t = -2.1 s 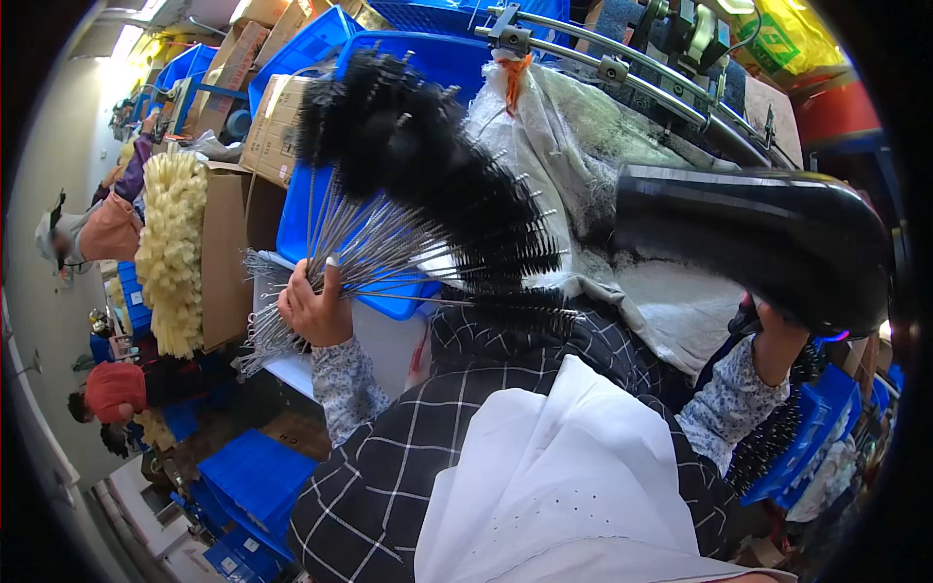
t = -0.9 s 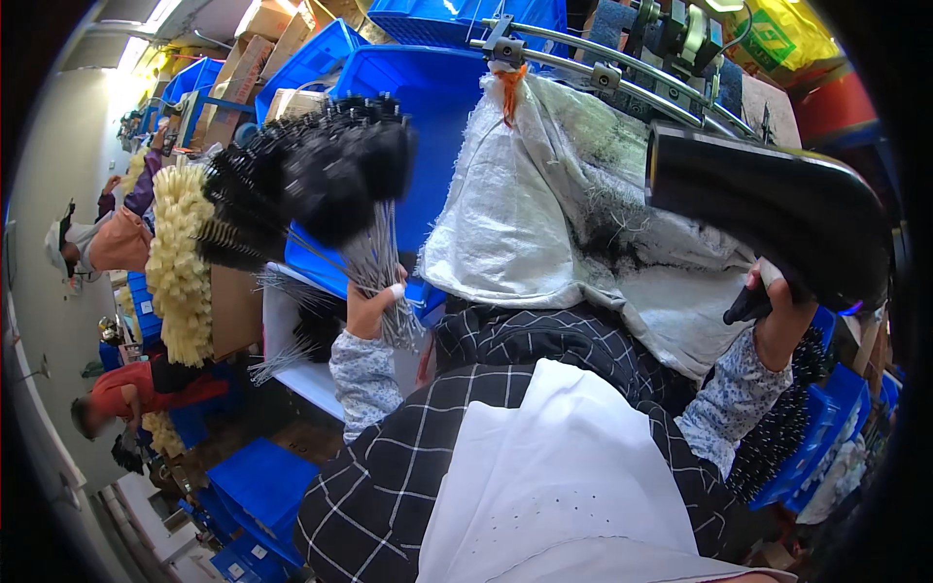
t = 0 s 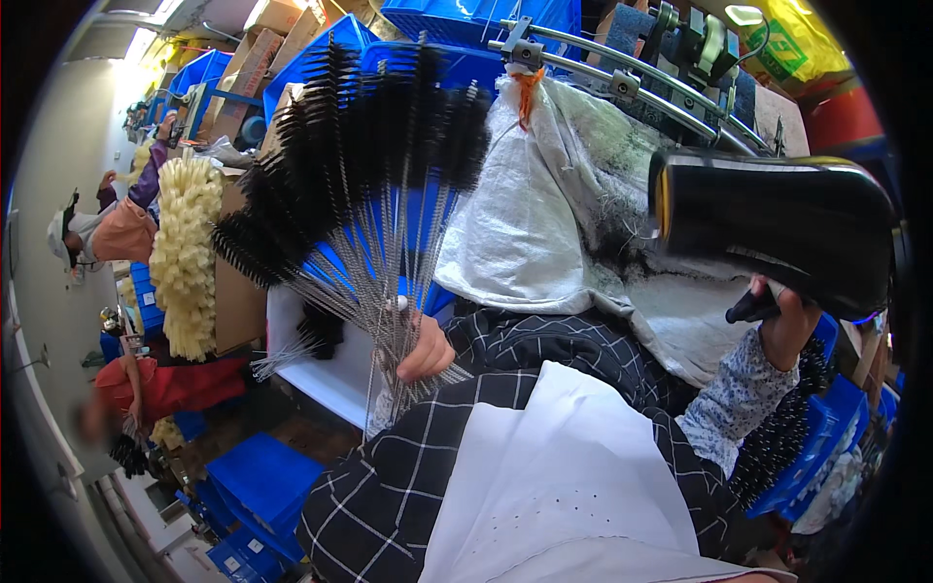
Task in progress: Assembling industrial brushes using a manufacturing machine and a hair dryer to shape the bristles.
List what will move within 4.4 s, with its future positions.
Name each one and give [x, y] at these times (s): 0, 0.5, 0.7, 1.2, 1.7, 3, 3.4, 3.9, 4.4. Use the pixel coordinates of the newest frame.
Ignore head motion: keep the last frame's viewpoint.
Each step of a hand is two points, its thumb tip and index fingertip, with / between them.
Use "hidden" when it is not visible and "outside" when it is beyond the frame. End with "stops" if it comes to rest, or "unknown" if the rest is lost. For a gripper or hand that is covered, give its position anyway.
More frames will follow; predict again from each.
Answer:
black hair dryer: [787, 227] [806, 201] [808, 218] [797, 231] [792, 257] [741, 219] [710, 209] [700, 221] [700, 222]
bundle of black wire-handled brushes: [364, 219] [363, 165] [446, 156] [502, 200] [511, 189] [496, 187] [493, 208] [500, 205] [502, 211]
left hand: [380, 335]/[398, 365] [412, 259]/[431, 226] [502, 202]/[514, 191] [572, 221]/[585, 216] [594, 211]/[605, 216] [544, 238]/[536, 193] [551, 289]/[552, 256] [442, 194]/[439, 175] [449, 192]/[438, 192]
right hand: [790, 285]/[779, 253] [789, 263]/[793, 239] [788, 274]/[792, 252] [776, 283]/[788, 261] [770, 300]/[777, 288] [720, 264]/[744, 241] [704, 259]/[717, 239] [697, 268]/[708, 243] [695, 277]/[708, 250]

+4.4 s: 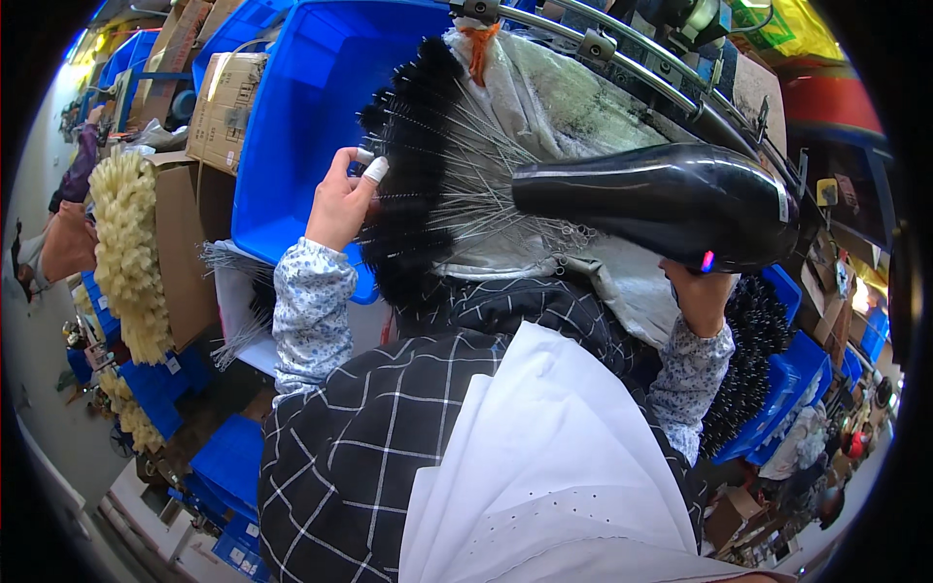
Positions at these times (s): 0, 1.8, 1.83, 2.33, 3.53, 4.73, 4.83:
black hair dryer: [674, 204] [710, 182] [713, 187] [708, 184] [699, 172] [701, 180] [717, 189]
bundle of black wire-handled brushes: [445, 182] [450, 187] [451, 185] [451, 186] [454, 179] [461, 198] [461, 198]
left hand: [383, 167]/[371, 165] [417, 69]/[408, 62] [429, 65]/[418, 59] [357, 143]/[362, 131] [333, 96]/[339, 86] [379, 181]/[367, 133] [479, 195]/[499, 140]
right hand: [663, 262]/[679, 237] [690, 240]/[703, 226] [692, 241]/[705, 228] [687, 242]/[698, 225] [683, 232]/[693, 213] [681, 240]/[692, 220] [698, 244]/[708, 229]

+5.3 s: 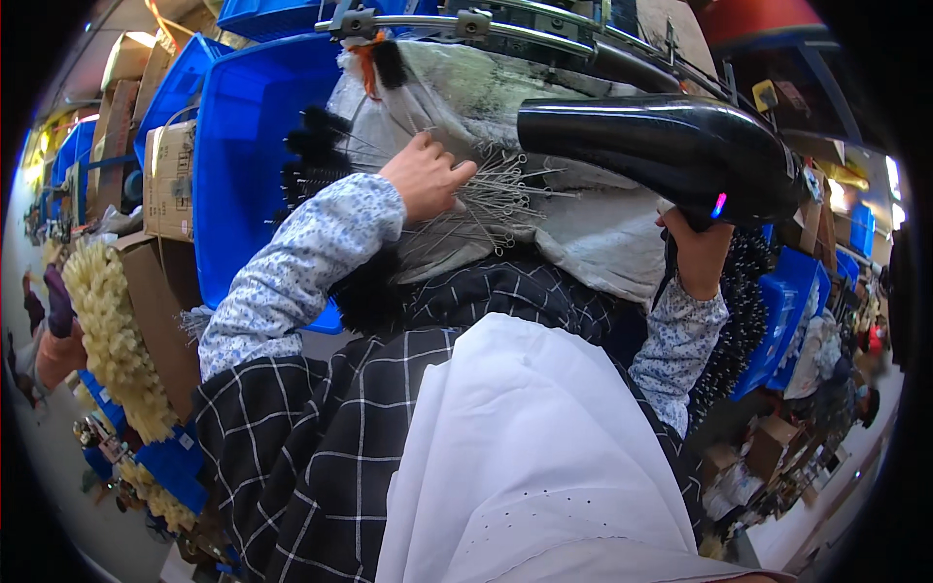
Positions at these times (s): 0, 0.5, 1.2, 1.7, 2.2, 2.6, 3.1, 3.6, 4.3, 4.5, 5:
black hair dryer: [682, 153] [708, 181] [726, 229] [719, 206] [607, 115] [642, 141] [584, 129] [576, 141] [559, 149] [597, 137] [653, 170]
bundle of black wire-handled brushes: [405, 211] [432, 168] [406, 179] [406, 179] [405, 205] [388, 189] [382, 196] [355, 205] [361, 215] [364, 205] [383, 193]
left hand: [450, 204]/[456, 172] [450, 226]/[468, 194] [459, 266]/[482, 239] [504, 288]/[532, 273] [385, 213]/[395, 155] [364, 171]/[384, 108] [297, 206]/[313, 201] [291, 196]/[283, 186] [374, 292]/[388, 258] [321, 229]/[317, 210] [359, 197]/[361, 170]
right hand: [665, 212]/[683, 184] [679, 229]/[686, 219] [685, 265]/[695, 256] [682, 249]/[690, 239] [615, 182]/[619, 166] [635, 208]/[656, 164] [590, 199]/[603, 161] [588, 211]/[599, 163] [581, 209]/[585, 168] [614, 201]/[621, 166] [649, 230]/[654, 206]

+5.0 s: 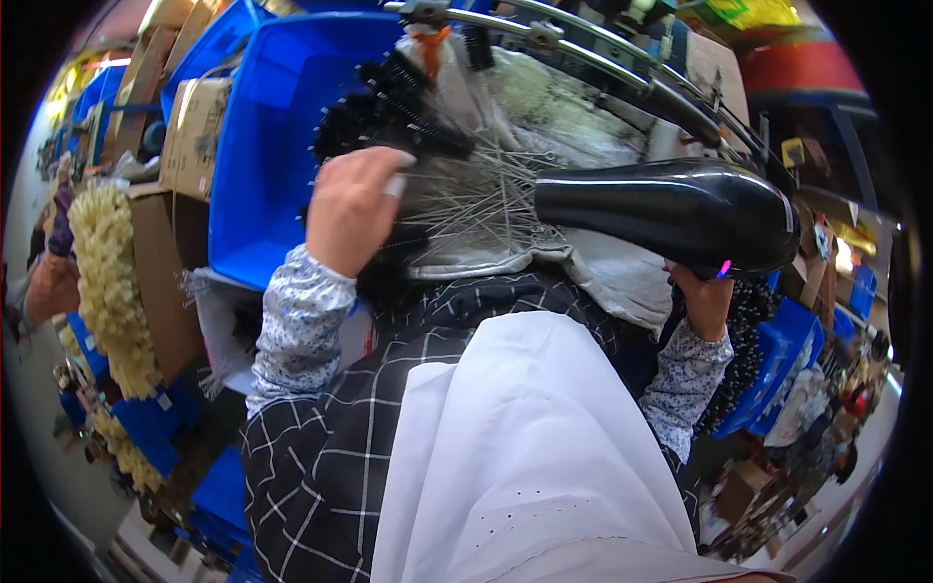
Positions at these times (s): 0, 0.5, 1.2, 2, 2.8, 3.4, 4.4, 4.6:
black hair dryer: [688, 211] [855, 325] [777, 222] [719, 80] stops
bundle of black wire-handled brushes: [426, 187] [437, 173] [441, 167] [441, 167] [433, 165] [398, 191] [494, 170] [494, 170]
left hand: [398, 186]/[405, 159] [468, 202]/[476, 173] [448, 211]/[446, 161] [444, 180]/[458, 162] [489, 224]/[517, 165] [285, 149]/[300, 150] [348, 138]/[343, 134] [339, 143]/[332, 139]
right hand: [672, 267]/[681, 244] [832, 323]/[826, 304] [763, 212]/[751, 209] [663, 223]/[676, 218] [607, 303]/[604, 278] [463, 188]/[458, 178] [699, 80]/[700, 73] [698, 73]/[698, 64]

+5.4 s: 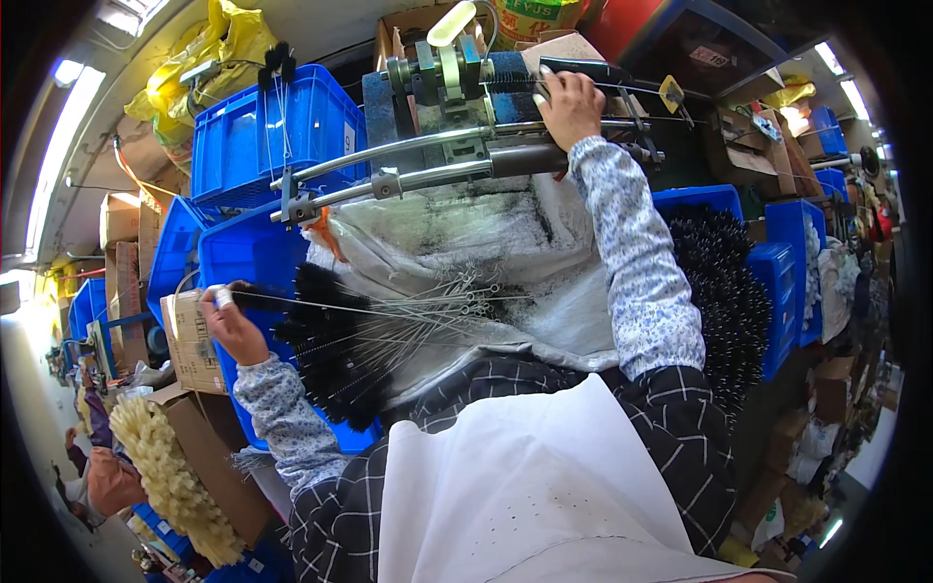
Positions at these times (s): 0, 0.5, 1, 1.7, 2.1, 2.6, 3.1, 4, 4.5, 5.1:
black wire-handled brush: [551, 82] [519, 82] [484, 85] [469, 86] [468, 87] [536, 78] [525, 248] stops
black wire-handled brush: [313, 305] [246, 342] [315, 335] [350, 322] [355, 314] [352, 277] [461, 236] [519, 125] [544, 78] [511, 79]
black wire-handled brush: hidden hidden hidden hidden hidden hidden hidden [382, 311] [297, 293] [306, 295]
left hand: [216, 298]/[218, 289] [150, 357]/[152, 339] [201, 325]/[201, 308] [251, 296]/[254, 279] [257, 287]/[260, 270] [247, 268]/[250, 256] [363, 217]/[373, 210] [331, 316]/[327, 311] [197, 314]/[195, 295] [194, 320]/[195, 301]
right hand: [542, 100]/[548, 75] [529, 103]/[534, 81] [501, 106]/[506, 82] [486, 106]/[491, 83] [482, 109]/[486, 85] [568, 71]/[572, 61] [551, 238]/[535, 218] unknown

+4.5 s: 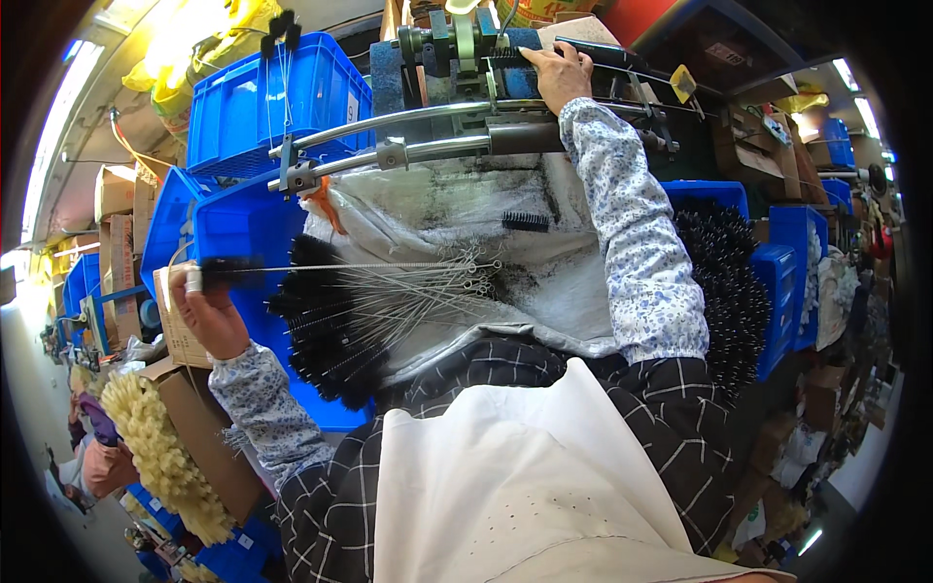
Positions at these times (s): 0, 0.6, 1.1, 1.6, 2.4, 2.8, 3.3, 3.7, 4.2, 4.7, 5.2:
black wire-handled brush: [554, 58] [520, 57] [471, 61] [537, 56] [524, 282] stops
black wire-handled brush: [292, 268] [300, 270] [304, 274] [311, 272] [462, 222] [555, 80] [548, 54] [540, 59] [504, 59] [482, 61] [554, 54]
black wire-handled brush: hidden hidden hidden hidden hidden hidden [350, 295] [284, 298] [230, 330] [286, 293] [311, 266]
left hand: [187, 291]/[185, 270] [184, 297]/[185, 277] [188, 302]/[188, 280] [201, 289]/[200, 270] [373, 212]/[380, 205] [308, 312]/[303, 308] [294, 301]/[291, 308] [187, 310]/[187, 302] [139, 364]/[126, 351] [176, 308]/[169, 288] [196, 267]/[195, 251]
right hand: [542, 64]/[526, 50] [531, 81]/[536, 60] [482, 84]/[487, 61] [549, 76]/[551, 63] [473, 224]/[462, 212] [530, 78]/[529, 65] [527, 67]/[519, 51] [549, 82]/[555, 61] [514, 80]/[518, 60] [496, 81]/[498, 63] [576, 52]/[581, 42]

